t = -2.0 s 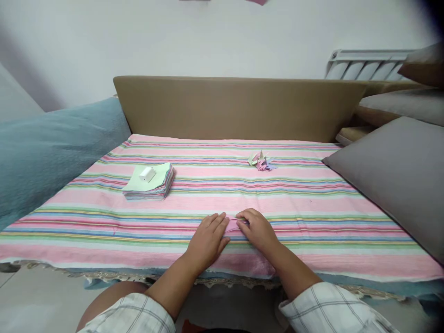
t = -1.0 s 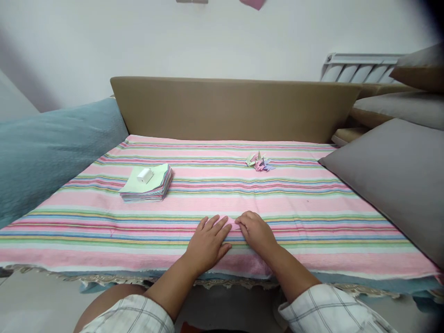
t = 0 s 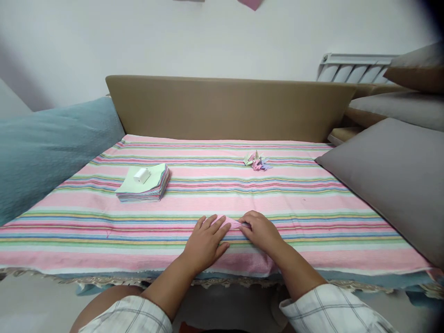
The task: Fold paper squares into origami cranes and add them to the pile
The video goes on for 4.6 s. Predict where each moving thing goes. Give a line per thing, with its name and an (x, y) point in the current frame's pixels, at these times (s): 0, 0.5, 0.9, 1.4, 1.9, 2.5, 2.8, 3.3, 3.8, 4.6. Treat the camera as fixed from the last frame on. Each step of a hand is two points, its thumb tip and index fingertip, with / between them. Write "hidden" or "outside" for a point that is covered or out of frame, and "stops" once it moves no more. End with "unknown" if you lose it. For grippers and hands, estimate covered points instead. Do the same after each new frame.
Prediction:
right hand: (241, 226)/(238, 223) (242, 226)/(237, 223) (238, 216)/(238, 225) (236, 216)/(242, 228) (236, 221)/(241, 230) (236, 223)/(230, 217) (237, 224)/(226, 218) (249, 223)/(238, 224) (240, 235)/(227, 228) (236, 239)/(228, 223)

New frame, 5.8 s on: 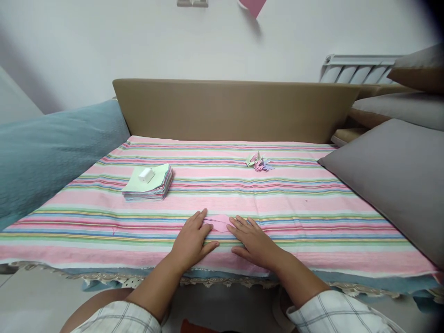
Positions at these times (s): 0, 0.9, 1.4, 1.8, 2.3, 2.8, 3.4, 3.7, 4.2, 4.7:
pink folded origami paper: (219, 223) (220, 223) (225, 222) (225, 222) (230, 221) (229, 223) (233, 221) (231, 221) (221, 222) (224, 222)
left hand: (216, 243)/(213, 229) (210, 228)/(213, 221) (216, 222)/(217, 222) (215, 224)/(220, 214) (231, 257)/(232, 226) (230, 256)/(231, 226) unknown
right hand: (233, 250)/(226, 227) (233, 251)/(225, 227) (232, 227)/(227, 220) (236, 217)/(233, 214) (240, 220)/(233, 212) (230, 236)/(227, 218) (241, 240)/(245, 215) (236, 239)/(233, 217) (231, 232)/(225, 224) (229, 229)/(228, 231)

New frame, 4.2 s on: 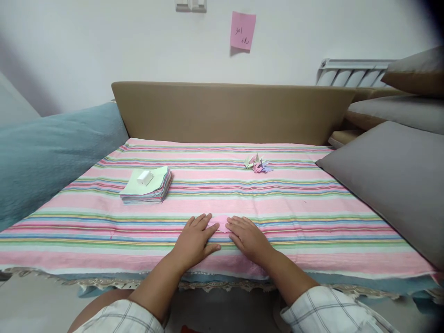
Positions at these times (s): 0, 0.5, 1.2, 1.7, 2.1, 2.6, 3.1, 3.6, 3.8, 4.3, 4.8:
left hand: (218, 248)/(220, 225) (223, 234)/(222, 232) (220, 229)/(218, 233) (217, 230)/(221, 228) (217, 231)/(227, 230) (218, 231)/(227, 230) (219, 230)/(226, 229) (218, 230)/(227, 230) (218, 231)/(227, 230) (210, 234)/(220, 232) (217, 246)/(227, 237)
right hand: (230, 235)/(224, 226) (229, 231)/(228, 234) (229, 228)/(231, 230) (232, 227)/(228, 219) (237, 228)/(228, 225) (238, 232)/(228, 231) (239, 233)/(227, 231) (241, 230)/(232, 232) (241, 231)/(231, 231) (236, 237)/(224, 228) (235, 235)/(224, 228)

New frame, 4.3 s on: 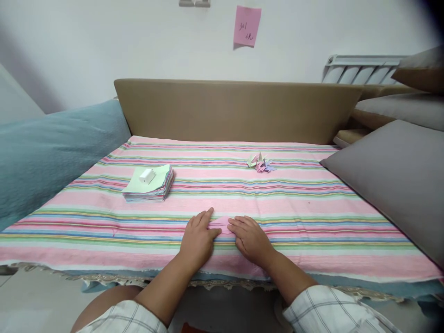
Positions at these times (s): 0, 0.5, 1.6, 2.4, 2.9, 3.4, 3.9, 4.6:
left hand: (213, 234)/(222, 231) (220, 246)/(230, 236) (228, 246)/(232, 238) (214, 236)/(224, 236) (222, 236)/(220, 239) (220, 232)/(217, 237) (219, 232)/(217, 235) (214, 234)/(224, 235)
right hand: (238, 237)/(226, 228) (238, 235)/(226, 227) (240, 232)/(231, 230) (230, 237)/(224, 226) (228, 235)/(229, 237) (227, 230)/(230, 234) (228, 229)/(230, 232) (232, 230)/(222, 233)

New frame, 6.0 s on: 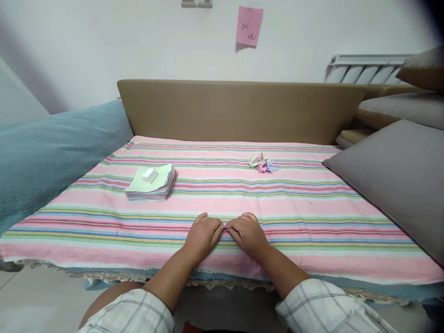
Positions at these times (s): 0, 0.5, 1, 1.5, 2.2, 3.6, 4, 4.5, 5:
pink folded origami paper: (225, 226) (227, 223) (233, 225) (235, 225) (231, 225) (238, 223) (230, 224) (225, 223) (231, 224)
left hand: (222, 226)/(223, 230) (212, 220)/(215, 213) (231, 258)/(234, 230) (235, 261)/(236, 230) (235, 258)/(237, 228) unknown
right hand: (227, 228)/(226, 230) (234, 224)/(237, 227) (232, 225)/(239, 226) (244, 223)/(244, 219) (235, 233)/(230, 215) (247, 232)/(243, 217) (237, 238)/(231, 224) (237, 236)/(230, 225) (236, 232)/(231, 226)

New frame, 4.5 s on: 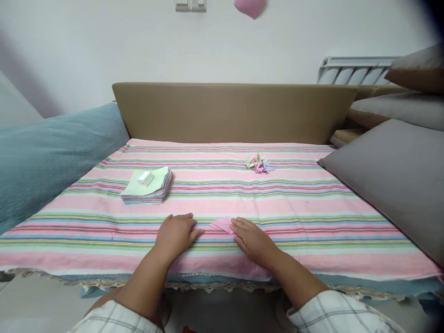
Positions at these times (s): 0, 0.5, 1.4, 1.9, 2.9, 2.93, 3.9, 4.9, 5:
pink folded origami paper: (222, 225) (228, 225) stops
left hand: (204, 232)/(201, 224) (229, 234)/(227, 233) (227, 229)/(223, 232) (225, 227)/(223, 231) (224, 227)/(232, 227) (224, 228)/(232, 227) (224, 228)/(232, 228) (222, 236)/(230, 233) (220, 235)/(228, 233)
right hand: (235, 237)/(228, 226) (234, 234)/(229, 228) (235, 227)/(235, 232) (235, 226)/(235, 230) (247, 227)/(237, 229) (247, 227)/(236, 230) (247, 230)/(234, 229) stops

